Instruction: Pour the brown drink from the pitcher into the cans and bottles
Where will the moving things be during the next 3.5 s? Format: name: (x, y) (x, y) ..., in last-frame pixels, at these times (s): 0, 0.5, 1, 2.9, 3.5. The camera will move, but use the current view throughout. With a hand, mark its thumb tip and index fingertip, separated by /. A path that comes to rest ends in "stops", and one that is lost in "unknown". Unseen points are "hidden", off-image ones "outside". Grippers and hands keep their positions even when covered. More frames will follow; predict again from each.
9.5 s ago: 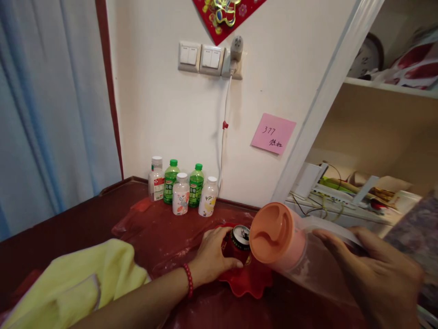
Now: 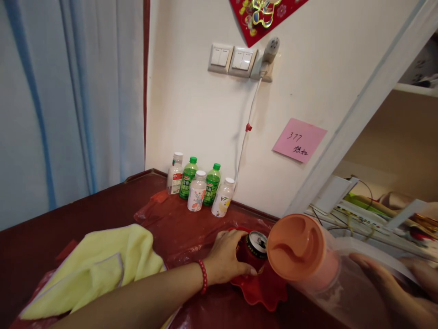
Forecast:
red can with black rim: (253, 251) (252, 251) (250, 249) (250, 241) (268, 256)
left hand: (260, 284)/(251, 238) (258, 281)/(250, 237) (250, 267)/(247, 232) (250, 249)/(242, 222) (257, 254)/(251, 225)

